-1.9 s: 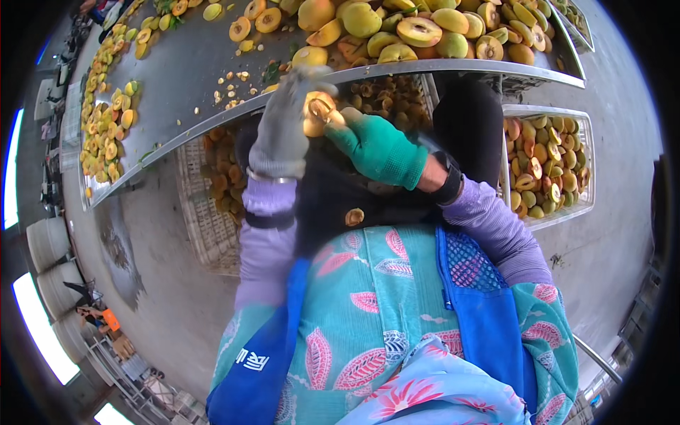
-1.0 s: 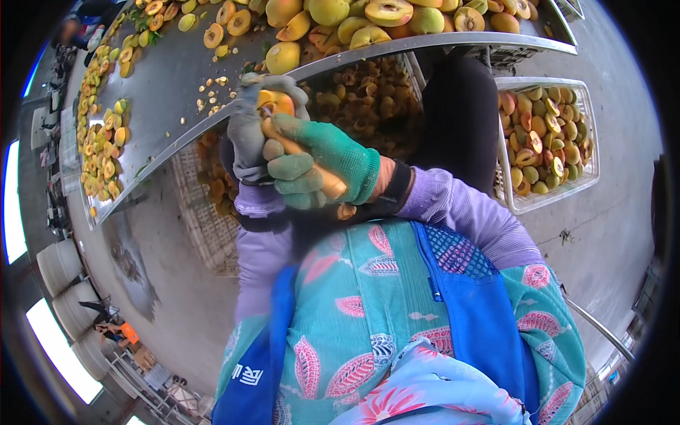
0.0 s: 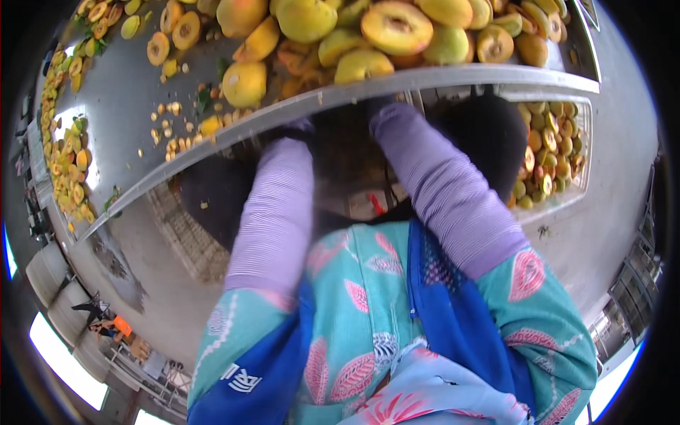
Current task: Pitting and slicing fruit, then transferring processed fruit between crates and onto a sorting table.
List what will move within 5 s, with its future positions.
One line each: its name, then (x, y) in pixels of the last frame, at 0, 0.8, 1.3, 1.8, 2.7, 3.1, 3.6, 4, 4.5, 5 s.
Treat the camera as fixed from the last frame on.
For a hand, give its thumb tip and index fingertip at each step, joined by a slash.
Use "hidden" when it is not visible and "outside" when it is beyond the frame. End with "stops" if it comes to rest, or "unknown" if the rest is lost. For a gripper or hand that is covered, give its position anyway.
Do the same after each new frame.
wooden-handled pitting knife: hidden (287, 127) (286, 143) (290, 156) (296, 179) hidden hidden hidden hidden (402, 104)
yellow peach half: hidden (241, 97) (270, 114) (264, 124) (283, 105) hidden hidden hidden hidden hidden
left hand: (322, 90)/(317, 86) (234, 107)/(232, 73) (252, 107)/(250, 87) (226, 99)/(263, 106) (268, 69)/(299, 81) (177, 182)/(161, 182) outside outside unknown
right hand: (351, 92)/(351, 85) (284, 150)/(308, 133) (281, 165)/(311, 153) (276, 174)/(277, 161) (258, 132)/(261, 169) (336, 148)/(330, 163) (567, 6)/(571, 15) outside outside (400, 138)/(408, 119)

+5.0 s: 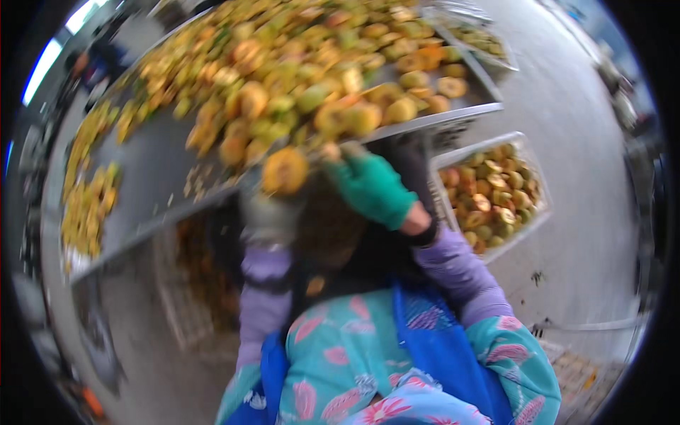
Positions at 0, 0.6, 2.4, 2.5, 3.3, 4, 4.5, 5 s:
wooden-handled pitting knife: (331, 153) hidden hidden hidden (293, 216) (283, 241) (320, 229) (277, 177)
yellow peach half: (285, 171) (309, 170) (283, 156) (282, 158) (284, 161) (266, 183) hidden hidden
left hand: (305, 174)/(286, 152) (302, 176)/(290, 156) (267, 126)/(274, 137) (268, 126)/(275, 138) (281, 126)/(286, 141) (273, 160)/(290, 168) (191, 225)/(178, 219) (215, 158)/(219, 135)
right hand: (334, 172)/(338, 163) (315, 215)/(316, 205) (278, 174)/(273, 190) (278, 175)/(271, 196) (271, 170)/(273, 205) (261, 202)/(265, 235) (305, 204)/(306, 224) (272, 191)/(286, 187)

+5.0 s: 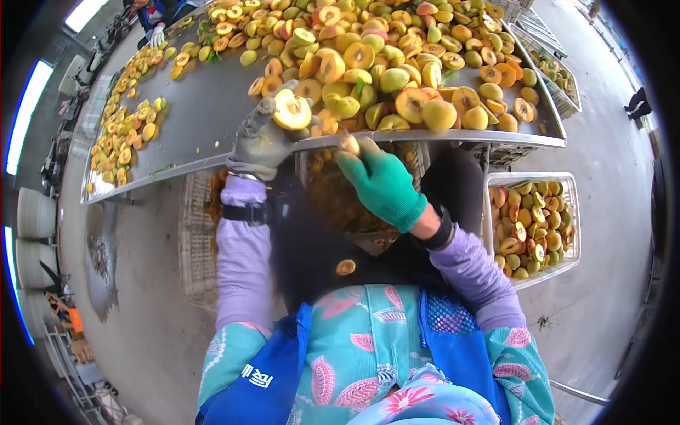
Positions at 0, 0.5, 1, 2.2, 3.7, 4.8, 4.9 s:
wooden-handled pitting knife: (350, 146) (337, 130) (341, 156) (355, 177) hidden hidden hidden
yellow peach half: (291, 109) (320, 139) (322, 149) (360, 126) hidden hidden hidden
left hand: (287, 108)/(294, 88) (310, 128)/(321, 113) (316, 138)/(323, 127) (365, 103)/(371, 113) (197, 276)/(201, 261) (493, 236)/(488, 233) (479, 242)/(464, 247)
right hand: (342, 158)/(355, 158) (324, 147)/(344, 133) (335, 170)/(357, 167) (353, 129)/(337, 166) (509, 369)/(500, 374) (585, 347)/(581, 349) (584, 273)/(578, 280)

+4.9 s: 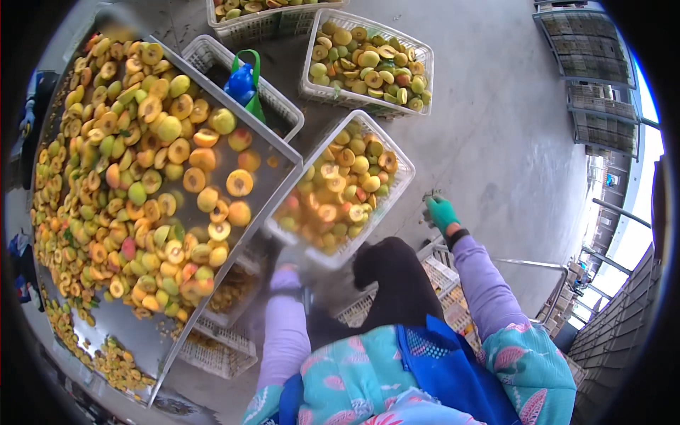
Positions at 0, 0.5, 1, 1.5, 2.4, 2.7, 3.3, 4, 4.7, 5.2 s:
white plastic crate with green stripe: (340, 187) (345, 182) (389, 206) (390, 240) (214, 290) (224, 270) (164, 284) (136, 249) (69, 234) (96, 241)
left hand: (306, 247)/(301, 251) (291, 245)/(296, 247) (331, 266)/(329, 263) (308, 336)/(308, 326) (248, 390)/(240, 395) (288, 344)/(279, 341) (194, 396)/(197, 381) (135, 357)/(132, 344) (71, 315)/(72, 305) (114, 336)/(115, 328)
right hand: (427, 201)/(425, 205) (383, 137)/(386, 140) (450, 144)/(450, 148) (504, 128)/(503, 136) (215, 125)/(240, 146) (196, 144)/(215, 147) (141, 90)/(144, 104) (224, 154)/(214, 136) (59, 109)/(77, 114) (75, 126)/(101, 121)

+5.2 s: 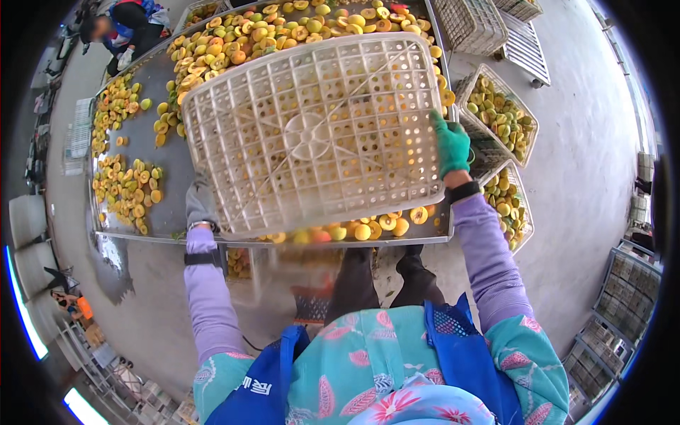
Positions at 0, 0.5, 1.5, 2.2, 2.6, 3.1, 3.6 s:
white plastic crate with green stripe: (317, 136) (309, 157) (563, 256) (515, 306) (515, 306) (515, 306) hidden
white plastic crate with green stripe: (504, 207) (504, 207) (504, 207) (515, 210) (505, 213) (519, 228) (531, 246)
left hand: (203, 181)/(206, 177) (184, 228)/(179, 220) (489, 254)/(480, 245) (480, 176)/(470, 172) (475, 172)/(469, 174) (498, 215)/(494, 209) (480, 260)/(473, 253)
right hand: (432, 112)/(435, 126) (434, 135)/(439, 147) (601, 291)/(603, 291) (508, 260)/(505, 266) (505, 246)/(497, 247) (534, 260)/(530, 260) (563, 223)/(561, 224)

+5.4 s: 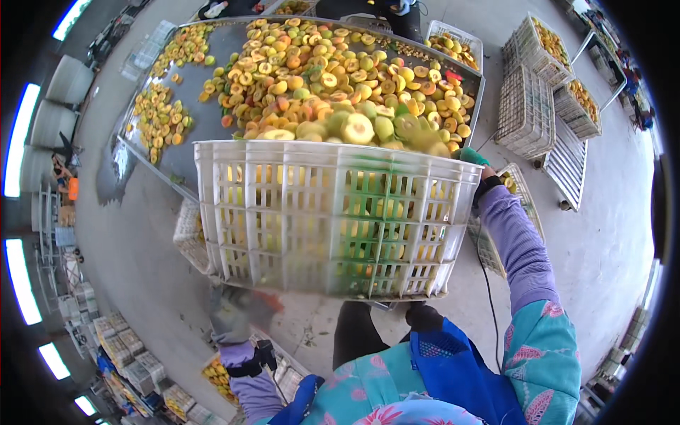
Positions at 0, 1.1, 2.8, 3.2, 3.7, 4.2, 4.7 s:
white plastic crate with green stripe: (335, 218) (350, 135) (267, 153) (441, 271) (504, 389) outside outside
left hand: (219, 285)/(225, 270) (159, 173)/(158, 158) (60, 133)/(71, 121) (213, 95)/(231, 83) (431, 287)/(445, 288) (345, 251)/(341, 248) (387, 299)/(378, 297)
right hand: (459, 152)/(449, 150) (446, 149)/(436, 147) (393, 134)/(382, 142) (591, 306)/(576, 292) outside outside outside

